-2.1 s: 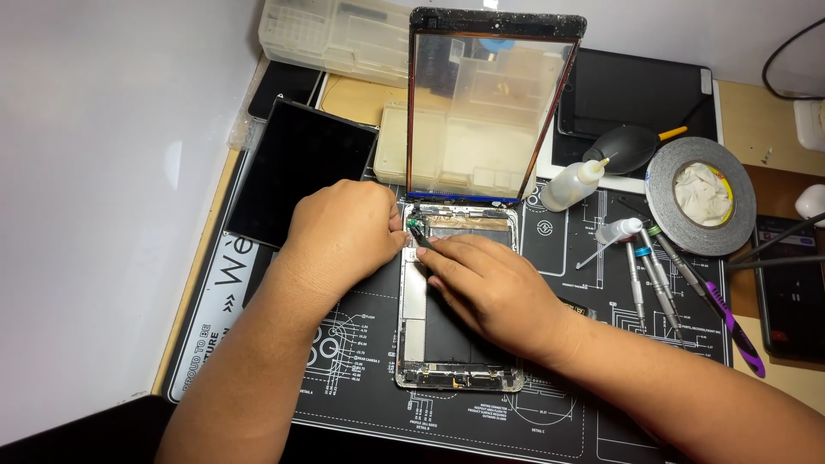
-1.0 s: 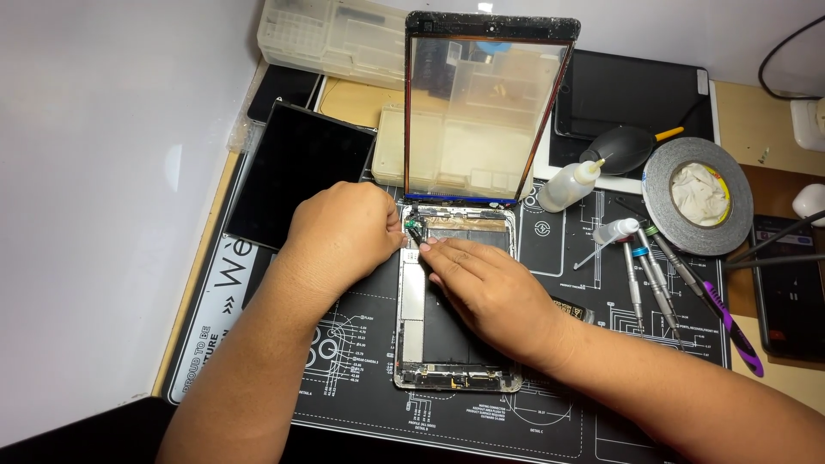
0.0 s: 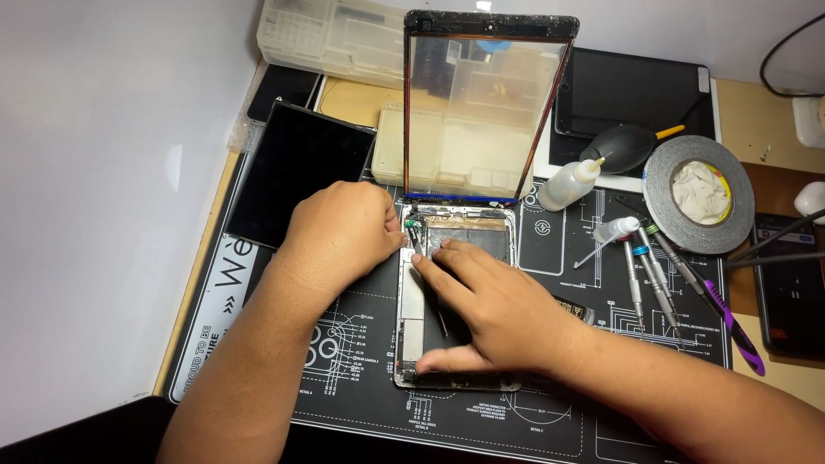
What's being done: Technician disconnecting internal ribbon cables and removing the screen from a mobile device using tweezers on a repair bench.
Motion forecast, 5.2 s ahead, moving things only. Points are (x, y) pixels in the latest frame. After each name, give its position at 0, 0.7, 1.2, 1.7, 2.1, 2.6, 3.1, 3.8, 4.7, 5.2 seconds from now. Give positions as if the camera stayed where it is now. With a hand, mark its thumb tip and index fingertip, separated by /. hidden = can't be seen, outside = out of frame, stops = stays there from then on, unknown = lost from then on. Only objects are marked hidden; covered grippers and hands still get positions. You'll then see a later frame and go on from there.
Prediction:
small clear dropper bottle with white cap: (615, 229) (613, 230) (568, 274) (482, 262) (478, 241) (467, 215) (451, 222) (444, 230) stops
left hand: (387, 228)/(384, 240) (389, 235)/(381, 245) (403, 215)/(415, 232) (472, 285)/(480, 256) (472, 263)/(486, 231) (399, 189)/(420, 168) (375, 156)/(380, 148) stops
right hand: (412, 367)/(414, 258) (602, 240)/(653, 235) (587, 290)/(606, 286) (489, 279)/(483, 249) (479, 264)/(482, 222) (474, 240)/(476, 209) (465, 236)/(458, 214) (458, 238)/(448, 219) stops

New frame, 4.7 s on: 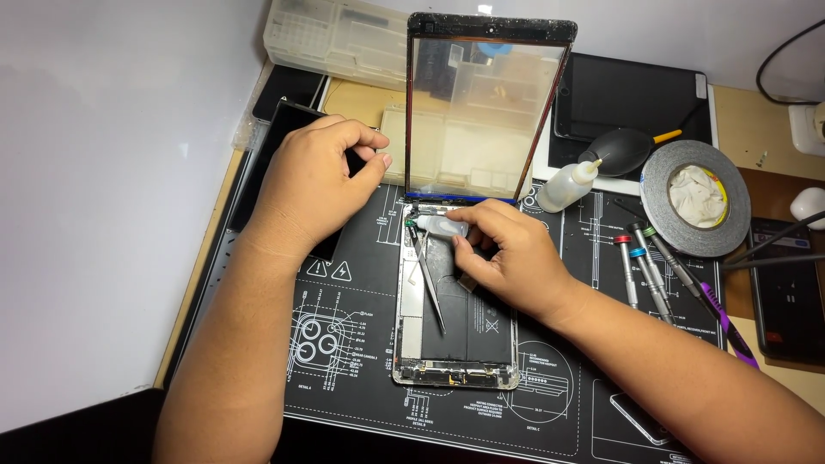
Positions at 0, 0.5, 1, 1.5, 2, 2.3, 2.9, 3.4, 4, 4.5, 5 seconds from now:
black metal tweezers: (428, 280) (428, 280) (428, 280) (428, 280) (421, 263) (421, 264) (421, 261) (428, 275) (421, 250) (420, 250) (428, 265)
small clear dropper bottle with white cap: (442, 226) (447, 224) (470, 206) (429, 198) (373, 201) stops
left hand: (379, 157)/(382, 147) (381, 156)/(385, 149) (418, 203)/(433, 181) (432, 218)/(438, 196) (365, 214)/(372, 198) (366, 215)/(371, 196) (367, 220)/(369, 202) (367, 218)/(369, 201) (368, 220)/(371, 201) (370, 219)/(372, 200) (364, 219)/(367, 195)
right hand: (455, 235)/(446, 214) (459, 234)/(451, 212) (478, 222)/(474, 198) (469, 237)/(466, 208) (441, 302)/(424, 301) (436, 314)/(419, 312) (431, 315)/(418, 303) (437, 287)/(412, 266) (440, 286)/(419, 263) (445, 291)/(421, 263) (443, 289)/(425, 266)

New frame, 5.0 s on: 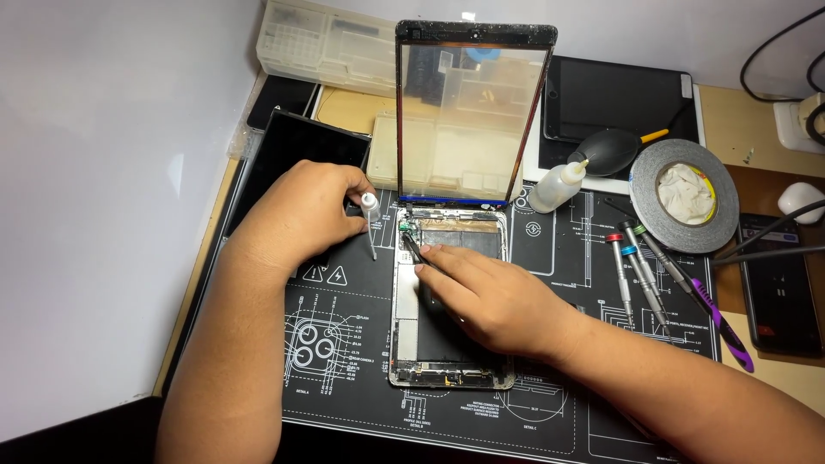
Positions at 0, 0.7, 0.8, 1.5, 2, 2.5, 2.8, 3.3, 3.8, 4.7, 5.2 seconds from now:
black metal tweezers: (420, 264) (502, 257) (498, 258) (477, 264) (473, 265) (477, 267) (477, 268) (474, 268) (475, 278) (462, 282) (475, 279)
left hand: (359, 223)/(361, 200) (381, 291)/(390, 269) (391, 304)/(397, 277) (398, 306)/(397, 262) (405, 292)/(398, 253) (404, 283)/(403, 249) (404, 274)/(407, 236) (400, 268)/(407, 239) (396, 266)/(407, 229) stops
right hand: (438, 289)/(419, 268) (528, 246)/(504, 266) (528, 231)/(501, 259) (455, 243)/(419, 237) (456, 237)/(414, 236) (455, 244)/(417, 231) (453, 242)/(422, 230) (453, 241)/(419, 229) (451, 243)/(417, 242) (454, 232)/(407, 241) (479, 217)/(417, 239)

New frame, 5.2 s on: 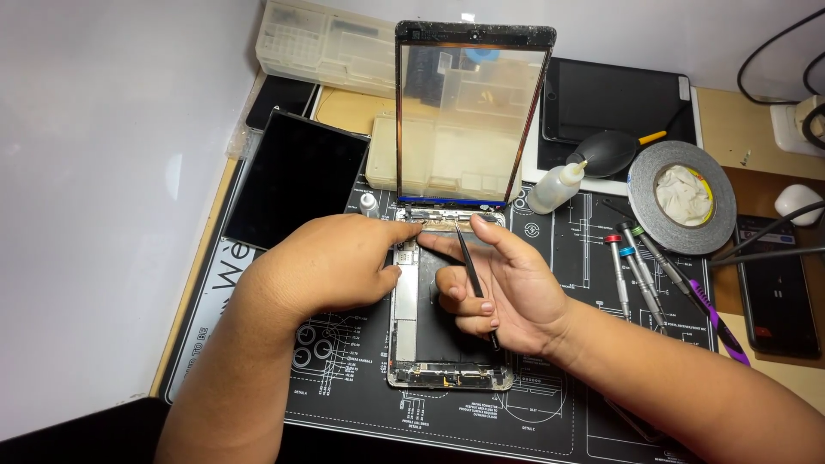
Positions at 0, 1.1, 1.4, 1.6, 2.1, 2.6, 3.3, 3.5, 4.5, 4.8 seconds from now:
left hand: (396, 269)/(407, 231) (393, 274)/(408, 232) (392, 275)/(408, 233) (393, 275)/(406, 233) (387, 286)/(402, 242) (396, 284)/(404, 241) (393, 288)/(400, 250) (392, 285)/(402, 247) (397, 277)/(394, 245) (395, 274)/(400, 239)
right hand: (477, 217)/(416, 239) (494, 211)/(421, 237) (495, 209)/(420, 237) (495, 209)/(419, 238) (502, 203)/(419, 238) (504, 203)/(418, 237) (486, 223)/(414, 248) (484, 226)/(413, 246) (473, 221)/(411, 244) (471, 216)/(414, 231)

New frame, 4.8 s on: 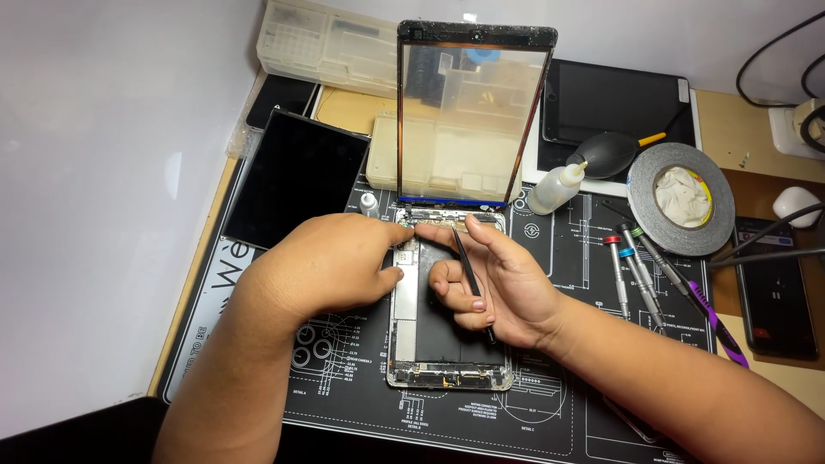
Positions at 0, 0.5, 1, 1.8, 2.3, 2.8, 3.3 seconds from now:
left hand: (395, 274)/(400, 239) (404, 248)/(415, 217) (399, 216)/(385, 229) (395, 218)/(383, 230) (392, 219)/(382, 235) (389, 223)/(391, 227) (388, 222)/(388, 226)
right hand: (471, 216)/(414, 231) (467, 218)/(416, 232) (469, 215)/(418, 232) (485, 206)/(421, 230) stops

